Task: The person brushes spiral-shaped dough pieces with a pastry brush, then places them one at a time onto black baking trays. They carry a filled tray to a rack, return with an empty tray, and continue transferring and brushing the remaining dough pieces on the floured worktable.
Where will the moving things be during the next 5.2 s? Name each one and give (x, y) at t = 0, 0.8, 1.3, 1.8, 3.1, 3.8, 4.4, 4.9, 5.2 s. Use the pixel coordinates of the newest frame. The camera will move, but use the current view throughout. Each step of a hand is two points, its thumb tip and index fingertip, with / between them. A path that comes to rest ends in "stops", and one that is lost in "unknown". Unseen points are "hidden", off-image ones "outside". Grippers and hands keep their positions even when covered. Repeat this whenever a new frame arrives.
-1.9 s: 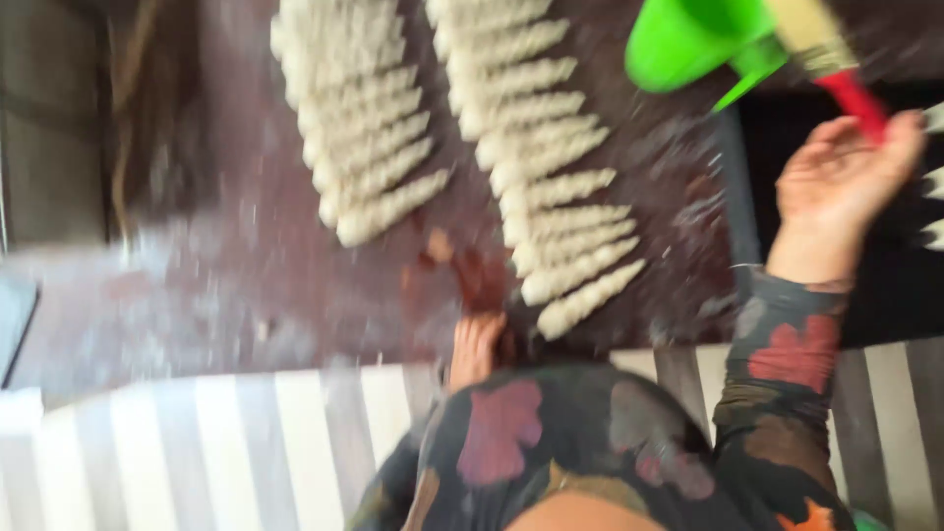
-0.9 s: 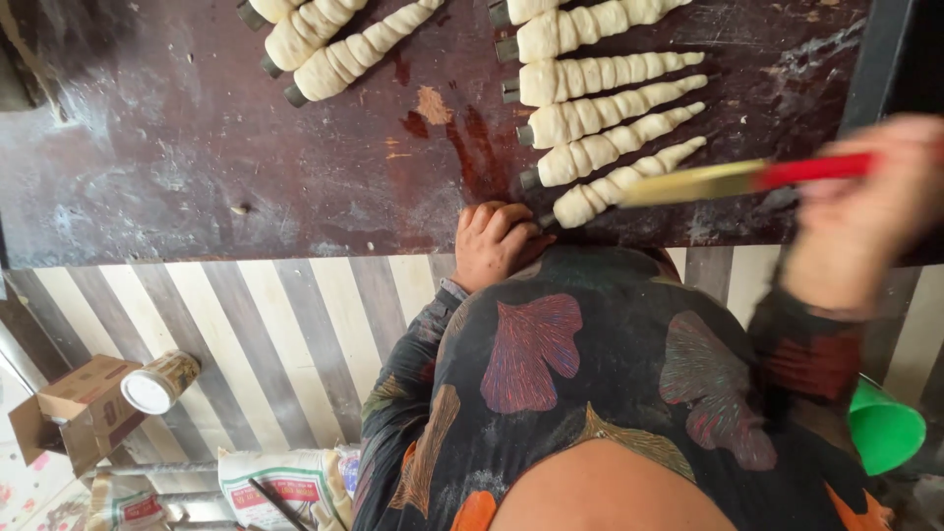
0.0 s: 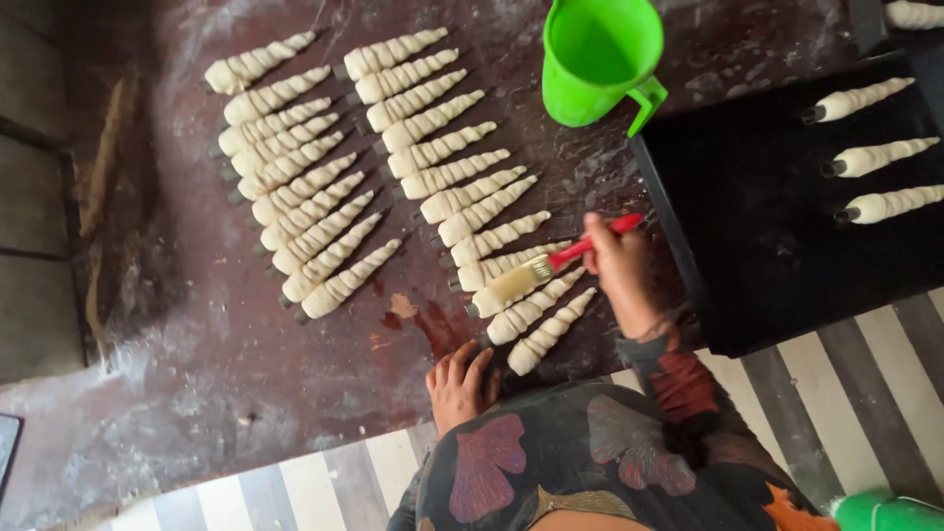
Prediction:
red-handled pastry brush: (561, 260) (678, 50) (658, 52) hidden (564, 220) (633, 166) (680, 106) (633, 65) (675, 82)
left hand: (494, 370)/(485, 349) (491, 375)/(482, 356) (488, 381)/(470, 366) (483, 373)/(469, 362) (498, 385)/(486, 368) (490, 389)/(479, 372) (490, 388)/(479, 372) (483, 382)/(472, 368) (482, 376)/(469, 360)
right hand: (589, 219)/(586, 243) (690, 42)/(689, 39) (673, 60)/(670, 50) (734, 183)/(725, 185) (595, 187)/(606, 189) (651, 145)/(658, 153) (737, 86)/(735, 103) (630, 49)/(652, 58) (684, 85)/(696, 86)

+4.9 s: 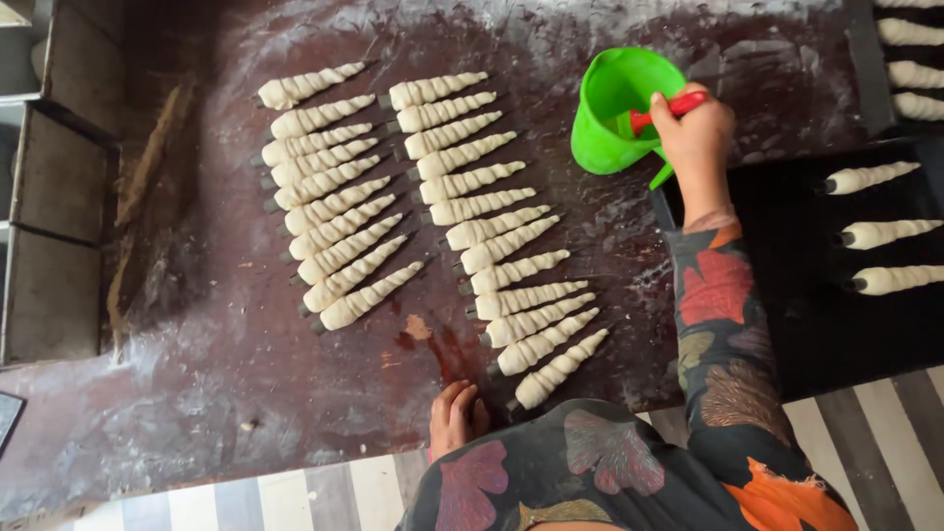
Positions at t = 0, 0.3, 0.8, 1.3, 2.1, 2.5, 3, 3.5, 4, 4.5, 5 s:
red-handled pastry brush: (656, 114) (696, 136) (683, 141) (683, 141) (669, 198) (601, 187) (533, 170) (526, 150) (592, 122) (535, 100) (698, 15)
left hand: (479, 401)/(470, 386) (480, 396)/(469, 379) (483, 392)/(473, 377) (483, 393)/(475, 380) (501, 409)/(496, 388) (501, 415)/(495, 392) (504, 412)/(497, 396) (509, 416)/(502, 400) (507, 413)/(501, 398) (508, 409)/(503, 397) (492, 396)/(483, 386)
right hand: (655, 99)/(674, 110) (704, 139)/(715, 142) (695, 154)/(702, 146) (714, 153)/(709, 149) (692, 180)/(689, 190) (630, 170)/(627, 180) (569, 145)/(564, 157) (559, 124)/(554, 137) (601, 98)/(610, 110) (560, 60)/(563, 81) (674, 10)/(693, 23)

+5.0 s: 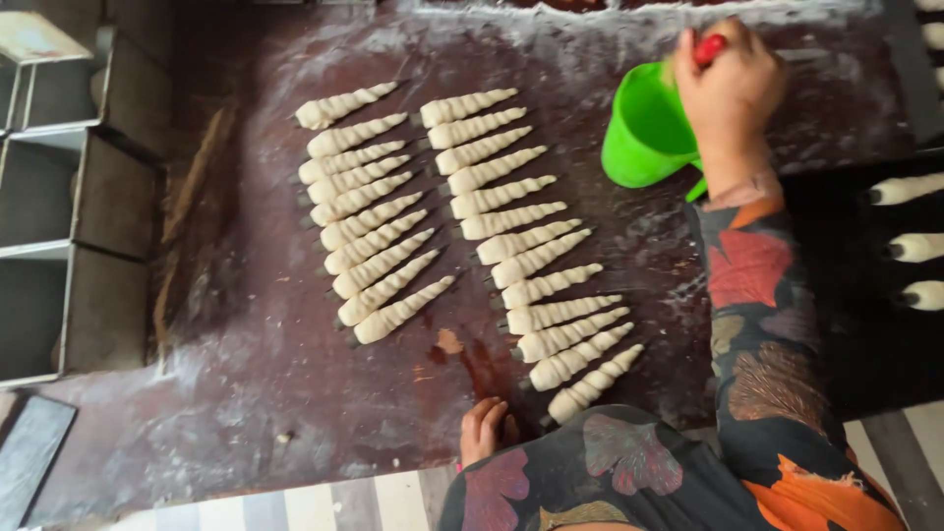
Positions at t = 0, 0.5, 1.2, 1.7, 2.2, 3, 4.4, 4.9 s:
red-handled pastry brush: (702, 53) (701, 137) (738, 115) (532, 131) (519, 77) (664, 98) hidden hidden
left hand: (510, 417)/(502, 406) (514, 418)/(504, 402) (524, 424)/(518, 409) (529, 448)/(522, 423) (523, 437)/(519, 423) (481, 397)/(476, 385) (436, 393)/(418, 369) (445, 391)/(434, 373)
right hand: (679, 49)/(698, 61) (699, 128)/(715, 132) (771, 133)/(762, 130) (561, 103)/(558, 121) (550, 43)/(548, 61) (648, 95)/(667, 89) unknown

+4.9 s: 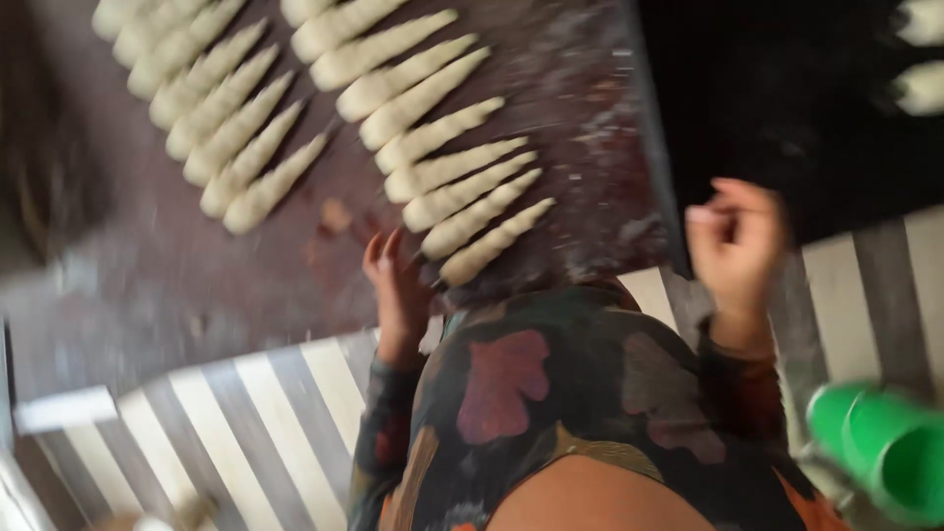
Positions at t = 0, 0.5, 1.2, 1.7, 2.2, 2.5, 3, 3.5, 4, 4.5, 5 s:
spiral dough cone: (493, 243) (493, 243) (501, 226) (560, 170) outside outside outside outside outside outside outside
left hand: (382, 255)/(380, 234) (382, 268)/(378, 249) (444, 292)/(448, 286) (425, 245)/(431, 251) (829, 134)/(820, 145) (834, 136)/(824, 150) (824, 141)/(815, 152) (825, 139)/(815, 150) (826, 133)/(815, 145) (844, 129)/(838, 141) (827, 137)/(821, 147)
right hand: (700, 203)/(725, 186) (700, 219)/(719, 203) (566, 171)/(560, 166) (642, 135)/(651, 133) outside outside outside outside outside outside outside

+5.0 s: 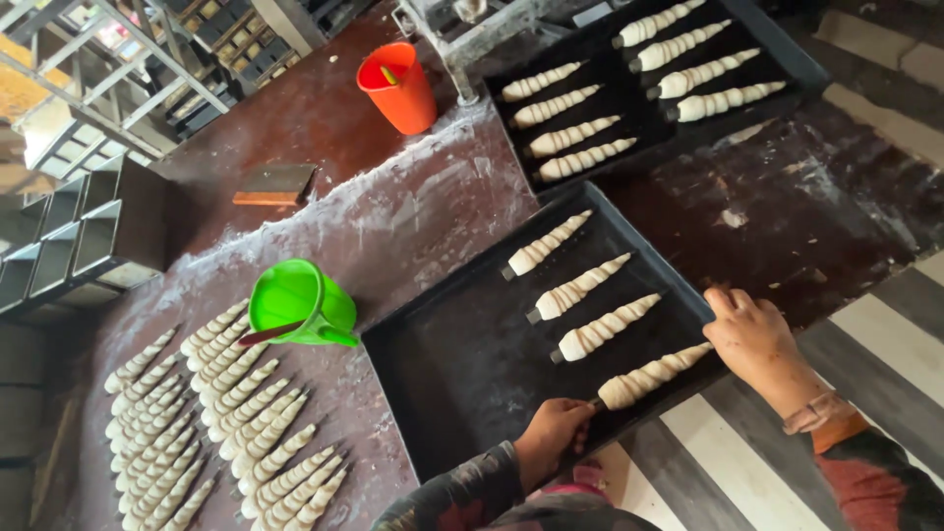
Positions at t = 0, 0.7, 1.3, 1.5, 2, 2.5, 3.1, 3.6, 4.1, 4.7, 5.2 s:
spiral dough cone: (651, 376) (603, 377) stops
bunch of four spiral dough cones: (291, 481) (291, 481) (291, 481) (291, 481) (291, 481) (291, 481) (291, 481) (291, 481) (252, 502) (269, 478) (242, 479)
left hand: (590, 407)/(597, 414) (427, 465)/(428, 443) outside outside outside/(248, 524) outside/(255, 509) (206, 515)/(226, 491) (206, 508)/(257, 483) outside/(239, 505) (198, 480)/(253, 464) (138, 525)/(217, 478)
right hand: (716, 335)/(720, 338) (485, 429)/(478, 406) outside outside (311, 514)/(309, 494) (356, 483)/(357, 468) (387, 476)/(391, 461) (362, 490)/(362, 469) (370, 494)/(373, 475) (381, 504)/(383, 482) (437, 479)/(441, 457)

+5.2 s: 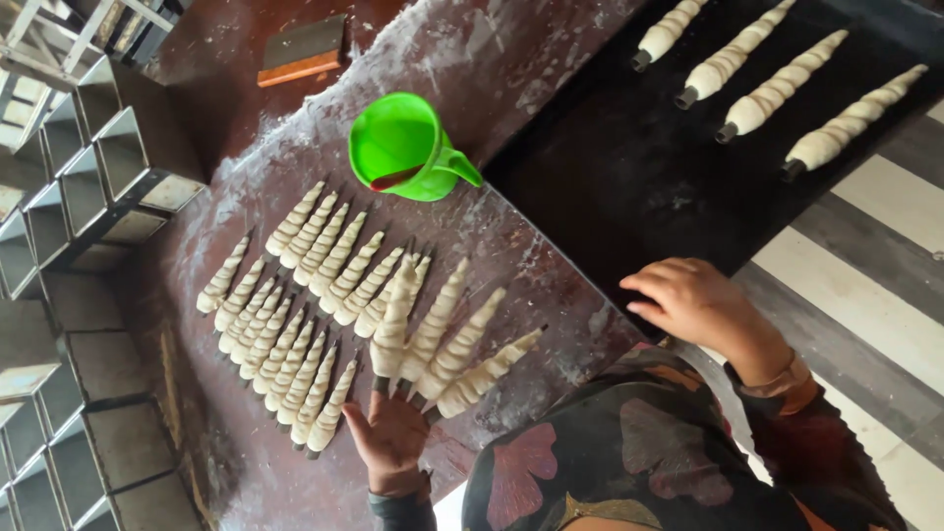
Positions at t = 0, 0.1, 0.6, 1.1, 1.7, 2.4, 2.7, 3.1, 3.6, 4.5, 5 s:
bunch of four spiral dough cones: (440, 336) (453, 316) (604, 210) (619, 214) (623, 207) (614, 206) (615, 202) (616, 195) (615, 194) (624, 204) (629, 210)
left hand: (339, 403)/(391, 351) (345, 384)/(399, 327) (483, 229)/(542, 210) (507, 226)/(569, 206) (520, 236)/(572, 213) (515, 241)/(564, 219) (521, 239)/(568, 217) (524, 236)/(573, 216) (522, 246)/(570, 226) (536, 266)/(573, 242) (550, 259)/(602, 242)
right hand: (630, 307)/(627, 284) (654, 295)/(652, 269) (759, 287)/(762, 262) (710, 290)/(708, 264) (603, 304)/(598, 282) (602, 278)/(594, 267) (588, 272)/(589, 269) (588, 266)/(594, 265) (587, 269)/(590, 265) (596, 281)/(596, 278) (605, 288)/(602, 281)

